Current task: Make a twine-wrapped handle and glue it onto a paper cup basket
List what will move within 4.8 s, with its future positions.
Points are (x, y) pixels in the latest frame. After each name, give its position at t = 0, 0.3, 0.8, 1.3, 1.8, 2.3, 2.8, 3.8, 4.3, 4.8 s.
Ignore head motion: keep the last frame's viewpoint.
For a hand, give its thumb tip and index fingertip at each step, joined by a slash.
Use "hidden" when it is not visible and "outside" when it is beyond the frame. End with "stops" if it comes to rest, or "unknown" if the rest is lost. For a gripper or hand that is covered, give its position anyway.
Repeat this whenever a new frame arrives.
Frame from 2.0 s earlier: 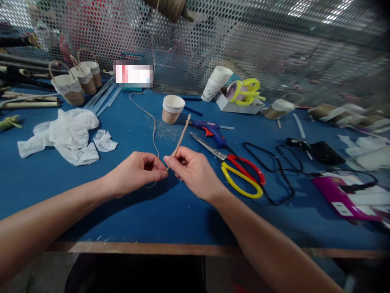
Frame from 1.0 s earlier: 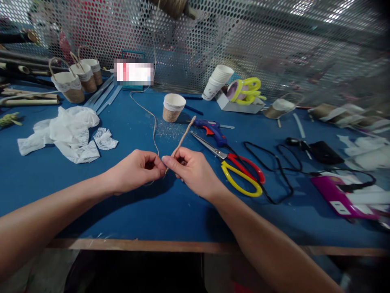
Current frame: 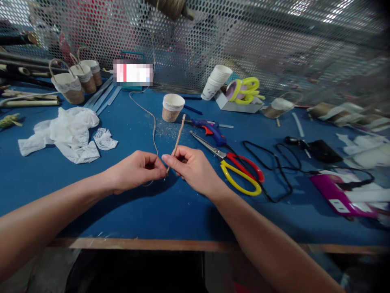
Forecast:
right hand: (163, 156)/(175, 166) (162, 158)/(174, 167) (163, 156)/(170, 164) (160, 159)/(170, 167) (163, 157)/(170, 165) (161, 158)/(170, 166) (163, 156)/(172, 164) (168, 150)/(172, 160) (167, 151)/(171, 162) (164, 155)/(168, 165)

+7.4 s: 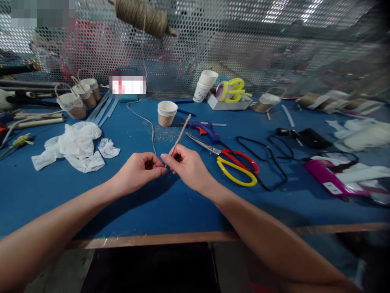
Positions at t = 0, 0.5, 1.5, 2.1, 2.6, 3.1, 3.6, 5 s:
twine-wrapped handle stick: (177, 142) (176, 144) (174, 146) (173, 147) (171, 147) (168, 147) (154, 130) (149, 128)
jute twine strand: (153, 129) (152, 131) (153, 130) (153, 130) (153, 131) (153, 130) (139, 112) (137, 116)
left hand: (166, 169)/(159, 172) (167, 168)/(161, 172) (169, 171)/(163, 175) (166, 173)/(162, 176) (168, 172)/(162, 177) (167, 173)/(162, 177) (161, 155)/(154, 159) (158, 148)/(152, 155)
right hand: (162, 156)/(170, 163) (163, 156)/(168, 162) (162, 158)/(167, 164) (161, 157)/(170, 166) (161, 157)/(168, 165) (159, 160)/(167, 168) (188, 131)/(192, 135) (205, 132)/(204, 132)

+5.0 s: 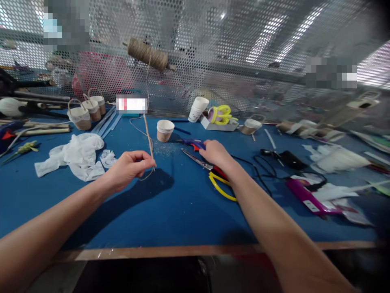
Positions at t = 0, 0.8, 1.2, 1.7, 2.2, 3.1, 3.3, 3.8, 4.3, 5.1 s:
twine-wrapped handle stick: (150, 142) (143, 139) (143, 140) (143, 141) (144, 141) (144, 141) (143, 140) (142, 140) (141, 139) (145, 143)
blue hot glue gun: (197, 145) (195, 159) (192, 165) (189, 166) (189, 168) (190, 168) (190, 168) (191, 168) (189, 167) (208, 140)
jute twine strand: (140, 131) (152, 136) (152, 138) (152, 138) (152, 138) (152, 138) (152, 138) (152, 138) (152, 137) (149, 137)
left hand: (157, 161)/(151, 166) (151, 156)/(147, 162) (151, 156)/(148, 162) (152, 157)/(149, 163) (152, 157)/(148, 163) (152, 158)/(149, 163) (152, 157)/(147, 163) (150, 155)/(147, 161) (150, 155)/(146, 161) (154, 159)/(149, 165)
right hand: (198, 148)/(197, 149) (188, 171)/(186, 171) (183, 176)/(183, 178) (181, 176)/(182, 180) (181, 179)/(182, 180) (182, 178)/(189, 186) (182, 178)/(188, 185) (182, 178)/(192, 188) (183, 176)/(184, 177) (204, 143)/(209, 151)

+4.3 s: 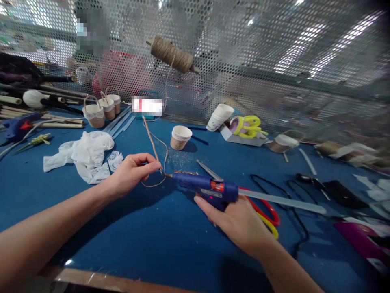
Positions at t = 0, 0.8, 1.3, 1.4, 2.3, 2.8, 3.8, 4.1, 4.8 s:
twine-wrapped handle stick: (153, 146) (156, 150) (169, 165) (176, 178) (191, 179) (192, 177) (193, 174) (193, 172) (190, 173)
blue hot glue gun: (207, 187) (228, 154) (228, 162) stops
jute twine strand: (165, 145) (163, 144) (160, 143) (165, 148) (164, 153) stops
left hand: (161, 165)/(155, 172) (165, 170)/(158, 177) (173, 191)/(164, 198) (176, 203)/(168, 209) (173, 203)/(167, 208) (173, 203)/(167, 206) (173, 207)/(168, 209) stops
right hand: (197, 196)/(198, 197) (223, 157)/(228, 167) (198, 162)/(196, 163) (178, 179)/(172, 176) (178, 186)/(181, 194) (177, 184)/(182, 193) (178, 182)/(183, 193) (177, 183)/(182, 193) (175, 183)/(189, 197)

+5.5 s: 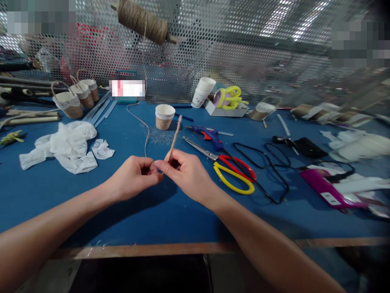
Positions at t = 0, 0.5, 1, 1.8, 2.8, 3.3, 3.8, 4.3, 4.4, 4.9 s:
left hand: (164, 176)/(152, 180) (163, 175)/(151, 177) (163, 173)/(152, 180) (158, 176)/(154, 180) (159, 179)/(154, 182) (156, 180)/(154, 181) (158, 180)/(153, 181) (162, 176)/(150, 181) (160, 175)/(150, 181) (159, 173)/(150, 180)
right hand: (157, 162)/(168, 170) (157, 160)/(166, 169) (159, 165)/(161, 168) (164, 156)/(168, 163) (160, 158)/(170, 169) (160, 158)/(172, 169) (159, 159)/(173, 170) (157, 161)/(165, 170) (156, 161)/(162, 168) (158, 163)/(159, 169)

